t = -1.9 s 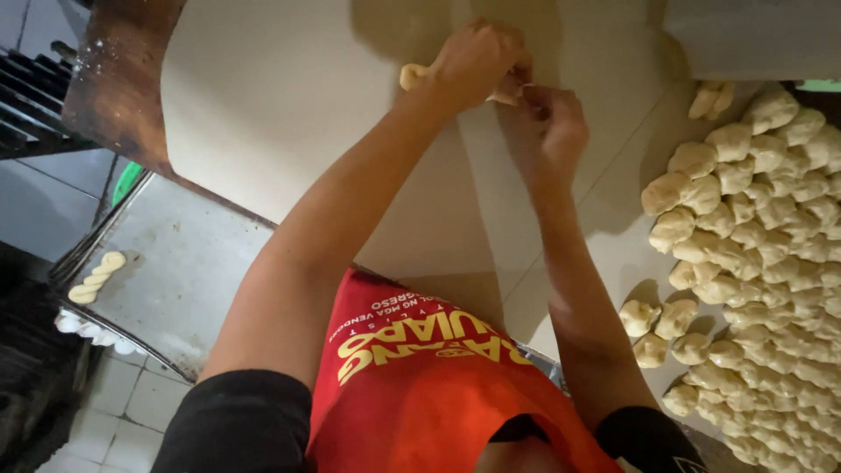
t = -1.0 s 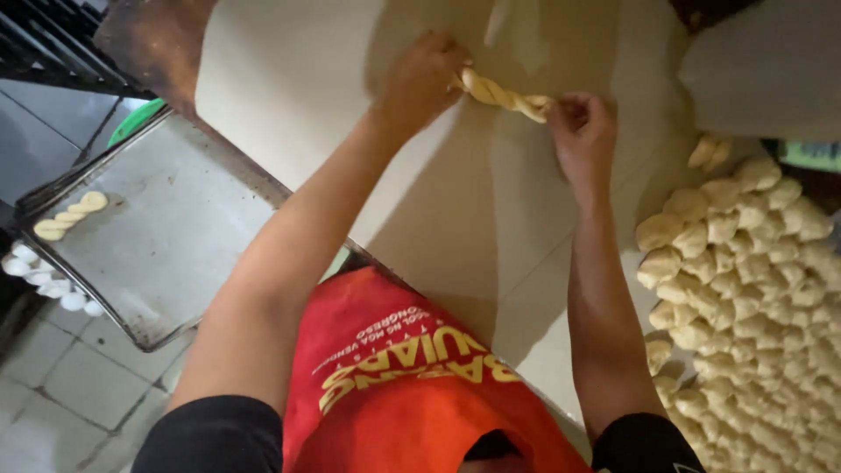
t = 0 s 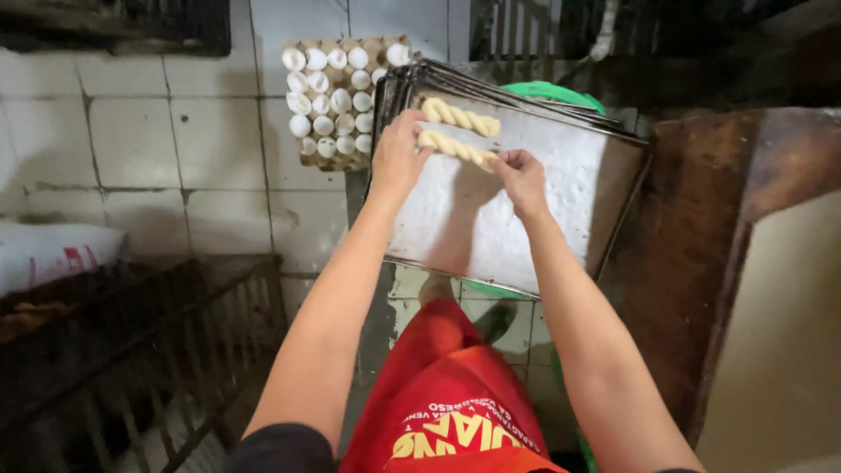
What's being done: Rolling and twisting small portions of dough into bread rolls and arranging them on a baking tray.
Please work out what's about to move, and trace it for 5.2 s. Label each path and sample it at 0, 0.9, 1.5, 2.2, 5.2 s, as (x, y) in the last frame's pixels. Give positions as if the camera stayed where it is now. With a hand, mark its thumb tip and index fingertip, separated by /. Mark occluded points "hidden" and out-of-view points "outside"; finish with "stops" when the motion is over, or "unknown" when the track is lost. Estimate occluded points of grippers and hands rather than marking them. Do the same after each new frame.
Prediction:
left hand: (430, 155)/(425, 120) (411, 431)/(434, 427) (388, 467)/(393, 467) (316, 465)/(329, 459) outside/(327, 471)
right hand: (490, 163)/(500, 161) (567, 347)/(574, 345) (490, 375)/(496, 376) (471, 419)/(473, 409) unknown

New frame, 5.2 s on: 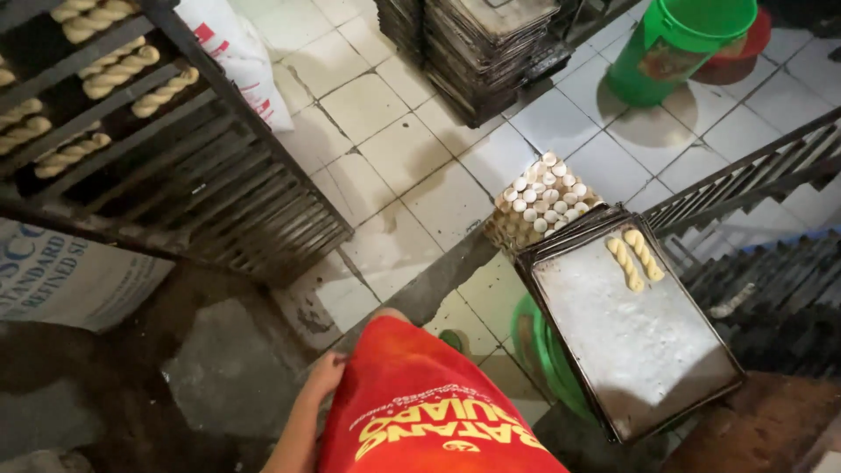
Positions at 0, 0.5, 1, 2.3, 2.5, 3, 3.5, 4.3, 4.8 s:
left hand: (345, 361)/(346, 359) (316, 385)/(312, 391) (386, 315)/(392, 302) (580, 424)/(569, 420) (585, 415)/(575, 398) (568, 358)/(554, 344) (589, 372)/(577, 359) outside outside

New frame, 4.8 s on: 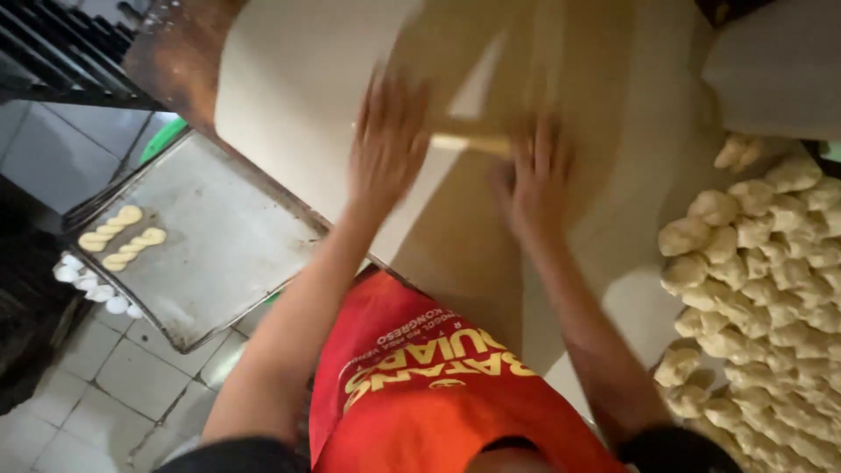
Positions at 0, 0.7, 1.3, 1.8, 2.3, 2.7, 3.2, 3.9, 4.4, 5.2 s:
dough piece shaped into a twist: (460, 142) (426, 260) (430, 246) (472, 172) (465, 173) (450, 230) (496, 136) (464, 201) (453, 249) (453, 257)
left hand: (419, 123)/(426, 84) (408, 233)/(403, 192) (417, 267)/(432, 245) (414, 127)/(405, 91) (376, 108)/(371, 73) (453, 294)/(463, 259) (428, 116)/(403, 68) (358, 160)/(357, 112) (454, 237)/(459, 198) unknown
right hand: (490, 168)/(516, 119) (430, 273)/(476, 240) (425, 314)/(459, 277) (546, 168)/(575, 137) (564, 158)/(596, 134) (433, 312)/(476, 260) unknown

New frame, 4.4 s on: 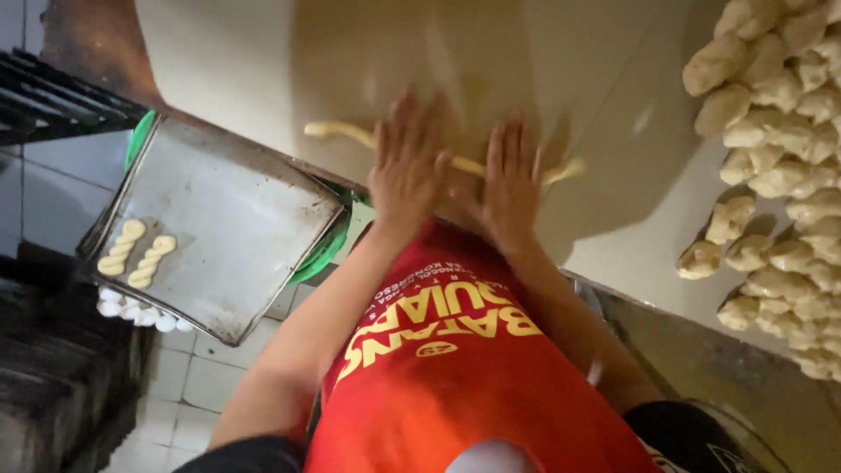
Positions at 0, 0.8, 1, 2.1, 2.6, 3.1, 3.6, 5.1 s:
dough piece shaped into a twist: (449, 160) (451, 168) (452, 169) (462, 73) (462, 161) (465, 115) (466, 126) (497, 153)

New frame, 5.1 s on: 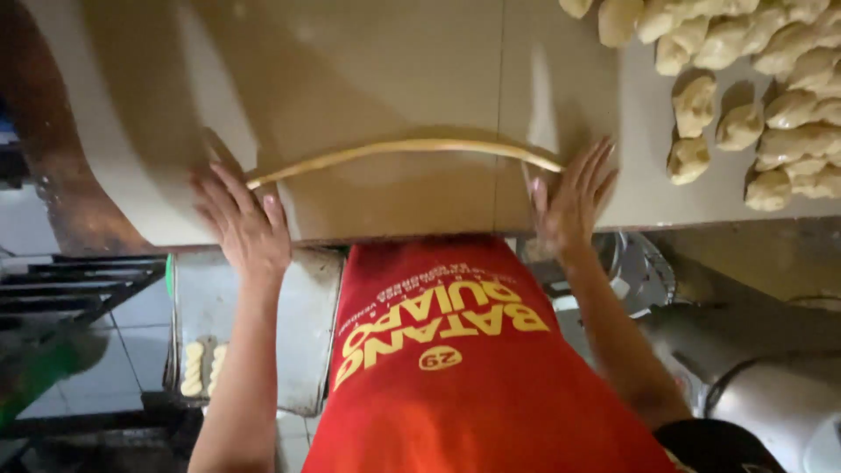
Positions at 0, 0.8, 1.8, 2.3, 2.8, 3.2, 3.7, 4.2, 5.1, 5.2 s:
dough piece shaped into a twist: (410, 145) (449, 161) (306, 111) (308, 57) (305, 9) (330, 13) outside outside (212, 293) (215, 359)
left hand: (277, 180)/(216, 151) (406, 212)/(401, 195) (261, 75)/(232, 79) unknown
right hand: (536, 164)/(595, 127) (585, 81)/(592, 73) (294, 94)/(287, 22) (337, 98)/(340, 30) (331, 4)/outside (401, 12)/outside outside outside (243, 232)/(233, 226) (236, 310)/(225, 305)

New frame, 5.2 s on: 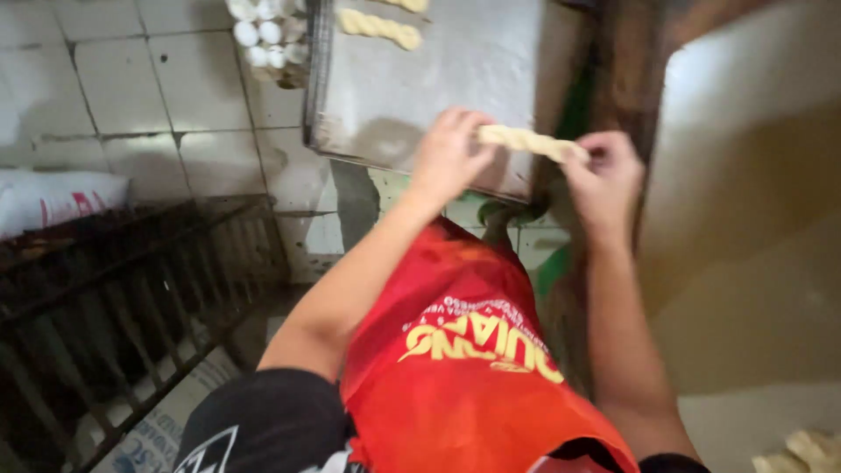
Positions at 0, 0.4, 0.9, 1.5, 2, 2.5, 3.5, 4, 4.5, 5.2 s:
dough piece shaped into a twist: (528, 141) (364, 63) (384, 91) (371, 64) stops
small dough portion: hidden hidden hidden outside (713, 343) (755, 341) (675, 359) (663, 350) (747, 355) (670, 341)
left hand: (494, 149)/(495, 126) (334, 69)/(329, 46) (394, 108)/(404, 97) (540, 145)/(569, 121) (622, 262)/(655, 246) (757, 362)/(792, 337) (693, 329)/(735, 308) (652, 296)/(676, 289) (790, 320)/(795, 308) (683, 287)/(724, 268)
right hand: (568, 154)/(582, 147) (411, 71)/(418, 72) (510, 246)/(509, 238) outside (708, 312)/(765, 340) (780, 317)/(823, 326) (665, 365)/(712, 377) (619, 389)/(664, 402) unknown

